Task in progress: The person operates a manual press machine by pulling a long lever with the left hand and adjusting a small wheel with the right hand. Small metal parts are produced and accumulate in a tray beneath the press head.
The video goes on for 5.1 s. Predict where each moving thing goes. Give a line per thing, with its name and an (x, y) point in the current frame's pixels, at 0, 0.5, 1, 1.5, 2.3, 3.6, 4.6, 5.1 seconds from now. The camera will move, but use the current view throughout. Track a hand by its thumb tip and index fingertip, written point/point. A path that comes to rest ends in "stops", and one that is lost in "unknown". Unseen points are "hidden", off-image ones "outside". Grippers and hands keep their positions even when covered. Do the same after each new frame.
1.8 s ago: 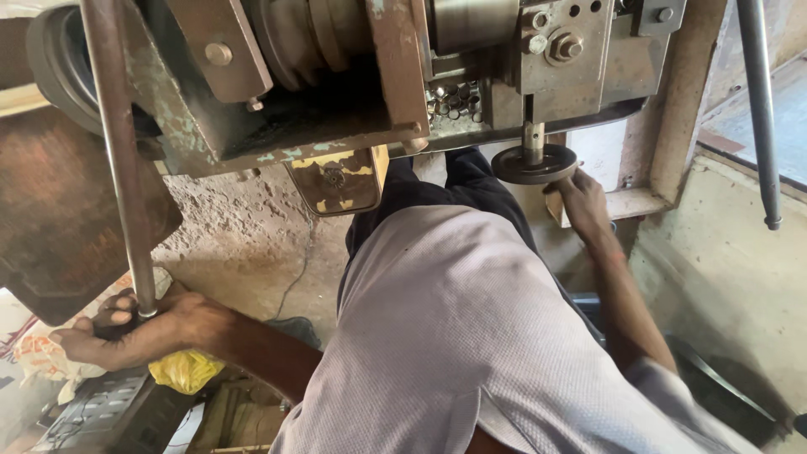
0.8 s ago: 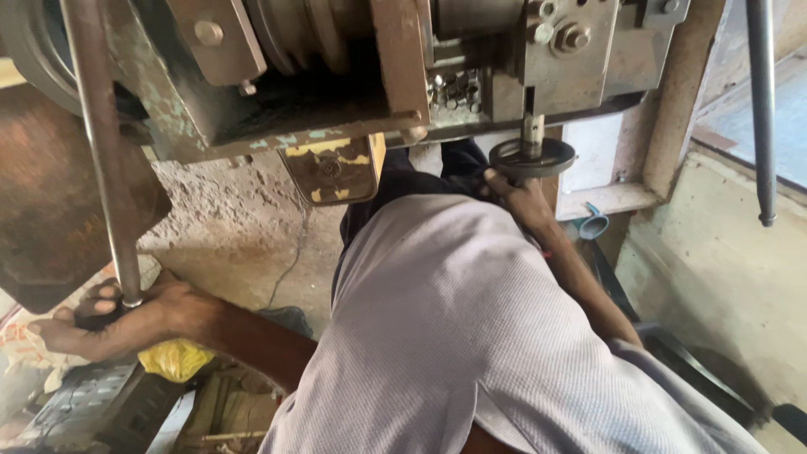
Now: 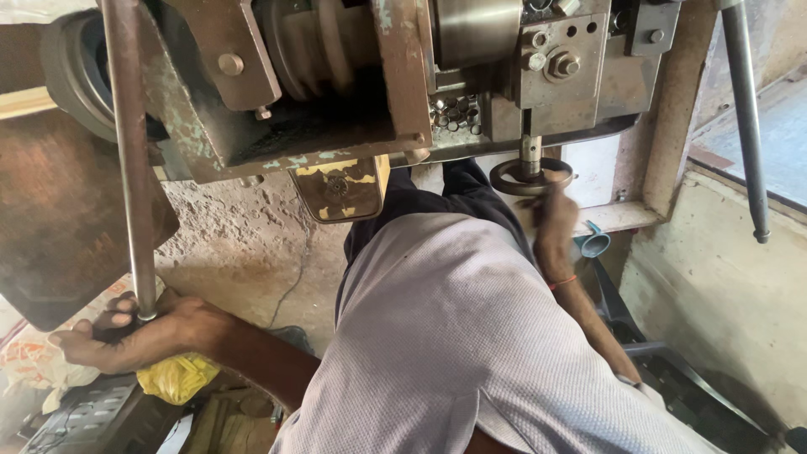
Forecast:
long steel lever: (132, 161) (130, 168) (132, 163) (154, 162) (180, 203) (235, 244) (240, 239) (252, 260)
small metal handwheel: (531, 175) (529, 175) (531, 174) (527, 172) (491, 167) stops
left hand: (65, 345)/(93, 327) (64, 344)/(106, 334) (71, 346)/(100, 332) (108, 343)/(119, 320) (198, 307)/(201, 301) (272, 272)/(243, 250) (288, 283)/(255, 256) (278, 276)/(243, 251)
right hand: (555, 179)/(527, 190) (520, 203)/(511, 207) (493, 192)/(493, 186) (510, 176)/(506, 171) (554, 92)/(565, 71) outside outside unknown

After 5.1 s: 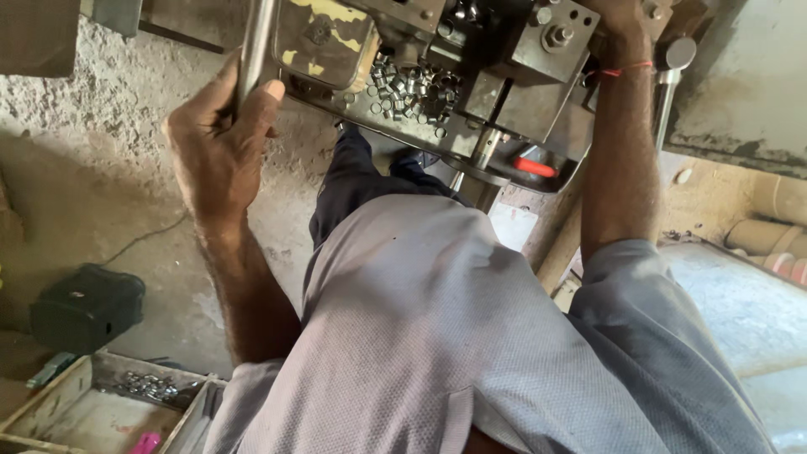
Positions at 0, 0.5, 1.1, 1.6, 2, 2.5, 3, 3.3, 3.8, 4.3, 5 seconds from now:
long steel lever: (256, 53) (219, 60) (86, 169) (134, 9) (226, 20) (295, 35) (300, 36) (312, 20) (320, 2) outside (326, 12)
short steel tube: hidden hidden hidden hidden hidden (452, 208) (415, 97) (444, 85) hidden hidden (455, 115)
left hand: (272, 86)/(250, 44) (236, 111)/(214, 78) (138, 180)/(131, 154) (189, 132)/(183, 110) (258, 102)/(234, 79) (307, 80)/(271, 27) (304, 89)/(277, 38) (314, 80)/(285, 35) (317, 76)/(293, 22) (326, 69)/(303, 16) (324, 73)/(307, 17)

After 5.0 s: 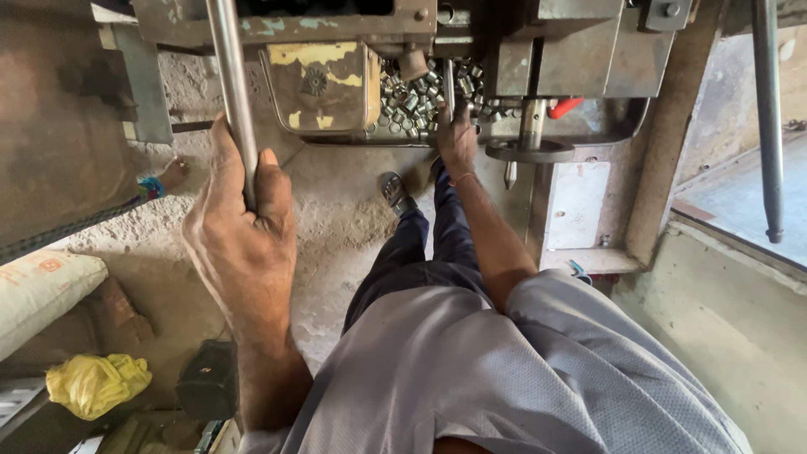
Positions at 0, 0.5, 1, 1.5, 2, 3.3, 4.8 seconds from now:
long steel lever: (236, 101) (244, 140) (243, 128) (207, 77) (218, 69) outside (90, 18)
small metal handwheel: (530, 151) (530, 151) (530, 151) (530, 151) (530, 151) (510, 152) (510, 141)
short steel tube: (449, 91) (444, 144) (504, 219) (593, 84) hidden hidden hidden
left hand: (264, 161)/(221, 115) (253, 159)/(221, 121) (270, 149)/(219, 115) (277, 187)/(240, 166) (193, 200)/(195, 189) outside outside
right hand: (441, 89)/(454, 92) (459, 155)/(439, 171) (512, 254)/(506, 248) (583, 85)/(588, 91) (592, 114)/(591, 112) (457, 166)/(455, 172) (515, 174)/(510, 162)

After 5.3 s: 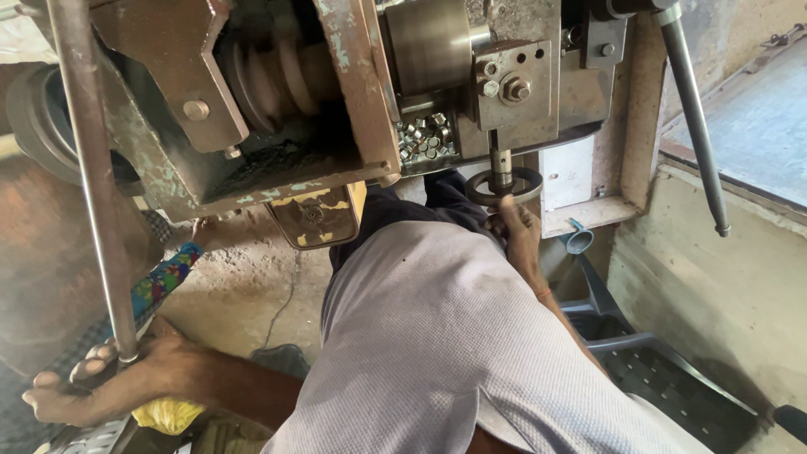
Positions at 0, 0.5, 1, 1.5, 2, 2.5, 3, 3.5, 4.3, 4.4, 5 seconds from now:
left hand: (29, 402)/(42, 369) (32, 401)/(45, 369) (28, 404)/(48, 371) (29, 403)/(47, 374) (24, 402)/(55, 373) (12, 405)/(47, 375) (22, 404)/(52, 375) (19, 403)/(49, 373) (19, 402)/(51, 374) (24, 401)/(57, 372) (16, 400)/(51, 369)
right hand: (507, 198)/(489, 212) (555, 190)/(514, 196) (568, 188)/(519, 196) (498, 195)/(490, 213) (486, 215)/(478, 216) (465, 208)/(460, 200) (474, 197)/(468, 210) (554, 179)/(512, 190) (493, 215)/(485, 220) (478, 216)/(474, 213) (503, 191)/(495, 187)

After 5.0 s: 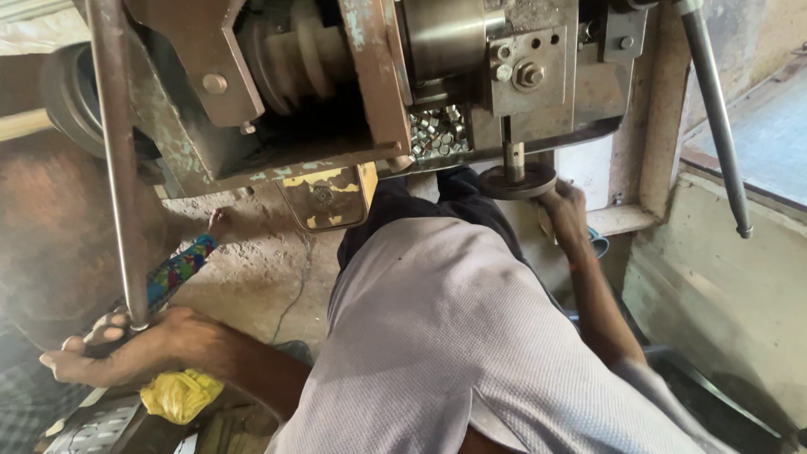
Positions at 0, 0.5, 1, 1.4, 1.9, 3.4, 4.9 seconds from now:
right hand: (522, 190)/(513, 186) (568, 183)/(532, 195) (576, 180)/(539, 206) (526, 185)/(526, 178) (512, 187)/(503, 175) (485, 197)/(479, 187) (566, 179)/(531, 185)

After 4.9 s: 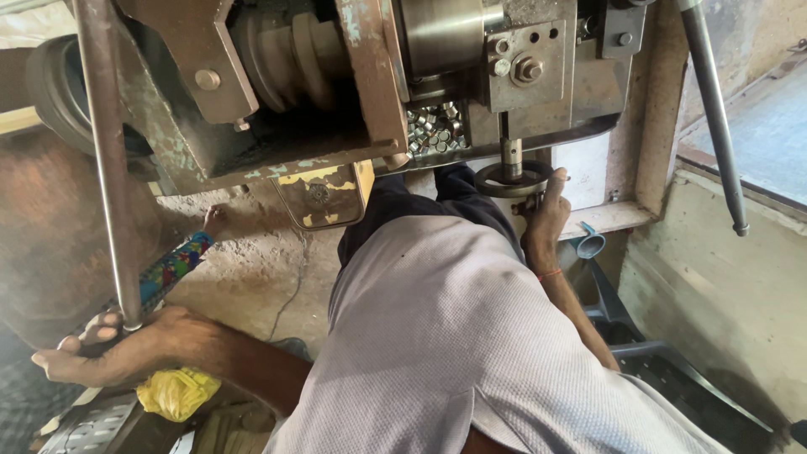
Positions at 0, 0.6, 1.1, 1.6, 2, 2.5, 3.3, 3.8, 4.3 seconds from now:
right hand: (565, 177)/(530, 182) (504, 187)/(497, 209) (502, 216)/(510, 227) (494, 208)/(486, 199) (492, 192)/(489, 201) (577, 170)/(530, 192) (501, 214)/(492, 214) (488, 205)/(484, 202) (507, 188)/(493, 197)

